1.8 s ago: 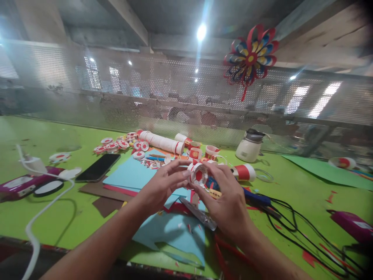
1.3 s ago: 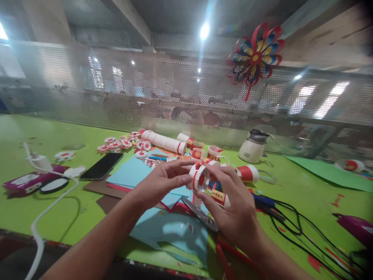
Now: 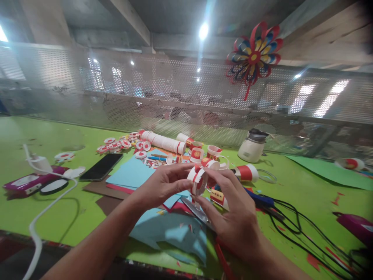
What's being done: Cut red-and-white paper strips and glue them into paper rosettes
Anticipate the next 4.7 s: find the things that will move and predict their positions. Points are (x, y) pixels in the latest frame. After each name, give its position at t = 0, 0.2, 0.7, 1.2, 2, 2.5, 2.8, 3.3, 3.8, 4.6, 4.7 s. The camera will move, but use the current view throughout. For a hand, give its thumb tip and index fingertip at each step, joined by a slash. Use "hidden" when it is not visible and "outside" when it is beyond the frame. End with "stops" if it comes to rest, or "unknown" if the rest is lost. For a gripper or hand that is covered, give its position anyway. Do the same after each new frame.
red-and-white paper rosette: (198, 180) (198, 180) (197, 182) (196, 183) (193, 199) (196, 181) (194, 181) (193, 183) (184, 168) (191, 173) (191, 172)
left hand: (195, 184)/(206, 168) (194, 186)/(205, 167) (192, 188)/(203, 166) (190, 189)/(204, 169) (181, 197)/(198, 175) (184, 173)/(194, 173) (191, 172)/(202, 178) (196, 182)/(198, 183) (186, 165)/(188, 169) (194, 172)/(194, 174) (193, 170)/(194, 171)
right hand: (201, 195)/(204, 171) (202, 195)/(205, 170) (201, 195)/(205, 171) (199, 198)/(201, 174) (207, 197)/(200, 190) (205, 177)/(202, 181) (203, 178)/(202, 179) (200, 178)/(199, 181) (191, 186)/(191, 189) (191, 187)/(187, 189) (191, 188)/(188, 191)

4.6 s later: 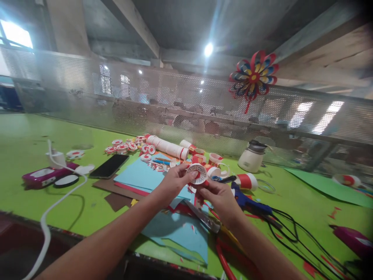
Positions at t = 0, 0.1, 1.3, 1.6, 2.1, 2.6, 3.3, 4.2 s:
red-and-white paper rosette: (197, 174) (196, 174) (194, 175) (193, 177) (195, 180) (199, 185) (201, 189) (198, 183)
left hand: (200, 173)/(200, 176) (199, 172)/(199, 173) (197, 172)/(199, 172) (198, 175)/(198, 174) (199, 179)/(199, 177) (202, 186)/(204, 183) (203, 191)/(205, 185) (198, 181)/(201, 183)
right hand: (196, 187)/(192, 190) (196, 188)/(193, 191) (194, 197)/(192, 202) (204, 190)/(201, 190) (206, 183)/(204, 183) (205, 179)/(203, 188) (209, 183)/(214, 187) (209, 185)/(208, 194)

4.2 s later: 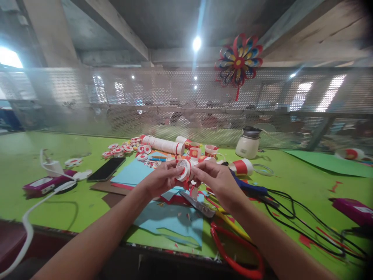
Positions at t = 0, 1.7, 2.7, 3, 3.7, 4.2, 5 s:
left hand: (184, 169)/(188, 171) (182, 159)/(188, 165) (187, 165)/(188, 167) (186, 164)/(187, 165) (187, 167)/(193, 167) (191, 169)/(195, 168) (194, 170)/(198, 159)

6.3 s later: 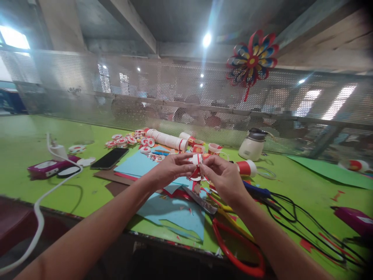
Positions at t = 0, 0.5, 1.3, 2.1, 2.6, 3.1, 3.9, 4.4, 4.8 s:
red-and-white paper rosette: (197, 163) (196, 164) (196, 163) (196, 165) (198, 179) (196, 187) (199, 173) (198, 171) (199, 175)
left hand: (195, 168)/(199, 154) (196, 168)/(198, 155) (195, 167)/(198, 155) (194, 167)/(197, 155) (193, 170)/(200, 175) (192, 172)/(196, 191) (201, 174)/(201, 174) (201, 172)/(197, 173) (201, 174)/(198, 176)
right hand: (200, 167)/(203, 171) (199, 167)/(202, 172) (200, 167)/(200, 172) (198, 168)/(199, 170) (202, 170)/(198, 165) (198, 174)/(196, 181) (203, 165)/(205, 168) (206, 157)/(204, 165) (201, 166)/(204, 171)

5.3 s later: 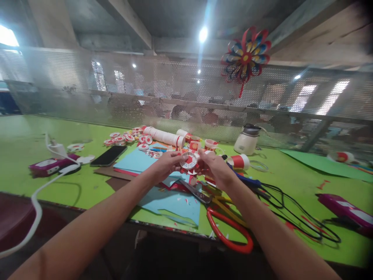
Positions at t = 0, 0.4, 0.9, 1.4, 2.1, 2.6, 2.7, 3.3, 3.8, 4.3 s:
left hand: (189, 157)/(191, 161) (188, 157)/(190, 163) (186, 157)/(188, 160) (185, 153)/(189, 154) (188, 155)/(189, 157) (190, 158)/(187, 156) (192, 161)/(188, 159) (186, 154)/(192, 159) (182, 147)/(190, 159) (191, 159)/(194, 159)
right hand: (198, 149)/(197, 164) (192, 164)/(195, 169) (191, 161)/(194, 170) (195, 157)/(194, 168) (184, 166)/(187, 172) (197, 151)/(192, 159) (196, 154)/(191, 160) (197, 153)/(193, 158) stops

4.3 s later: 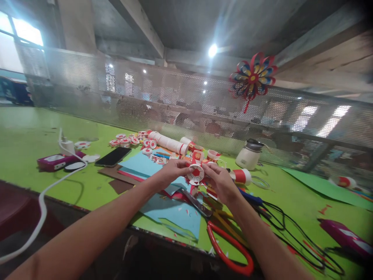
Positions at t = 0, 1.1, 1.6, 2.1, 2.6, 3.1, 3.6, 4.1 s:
red-and-white paper rosette: (196, 173) (196, 176) (194, 168) (202, 175) (203, 178) (202, 181) (203, 181) (201, 183)
left hand: (197, 170)/(198, 170) (197, 174)/(200, 172) (196, 168)/(192, 163) (193, 162)/(193, 174) (197, 183)/(193, 186) (193, 186)/(191, 186) (194, 185)/(192, 187) (196, 189)/(191, 190)
right hand: (203, 166)/(198, 168) (204, 165)/(202, 170) (200, 166)/(200, 164) (206, 167)/(201, 167) (206, 170)/(202, 172) (202, 173)/(200, 177) stops

